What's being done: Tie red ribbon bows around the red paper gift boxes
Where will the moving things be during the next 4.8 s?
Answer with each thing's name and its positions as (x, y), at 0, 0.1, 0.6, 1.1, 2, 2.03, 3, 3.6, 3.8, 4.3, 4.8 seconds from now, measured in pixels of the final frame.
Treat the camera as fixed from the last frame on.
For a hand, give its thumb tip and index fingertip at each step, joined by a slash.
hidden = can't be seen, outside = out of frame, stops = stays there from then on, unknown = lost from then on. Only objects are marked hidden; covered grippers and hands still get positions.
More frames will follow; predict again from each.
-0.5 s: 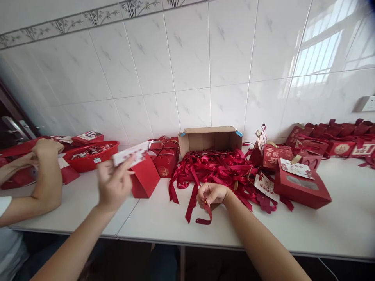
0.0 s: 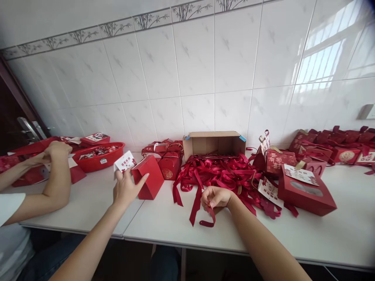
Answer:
red paper gift box: (149, 177) (149, 177) (189, 175) (199, 178) (201, 185) (201, 185) (200, 188) (201, 187) (204, 188) (206, 181) (202, 185)
white printed card: (125, 162) (132, 161) (176, 155) (170, 146) (199, 168) (199, 167) (200, 171) (200, 176) (201, 176) (205, 174) (196, 178)
short red ribbon strap: (212, 217) (211, 212) (207, 194) (204, 178) (203, 175) (203, 175) (200, 176) (200, 178) (200, 178) (188, 179) (184, 180)
left hand: (145, 174)/(133, 169) (144, 173)/(138, 174) (179, 168)/(178, 174) (183, 161)/(178, 152) (192, 163)/(189, 165) (191, 162)/(190, 165) (196, 167)/(195, 165) (196, 174)/(196, 170) (204, 181)/(197, 169) (192, 169)/(188, 171) (187, 167)/(189, 165)
right hand: (212, 207)/(208, 203) (209, 200)/(206, 197) (208, 174)/(208, 173) (207, 170)/(208, 169) (207, 169)/(207, 169) (206, 169)/(207, 169) (203, 171)/(203, 170) (203, 171)/(207, 165) (202, 171)/(208, 170) (207, 169)/(214, 170) (197, 182)/(202, 180)

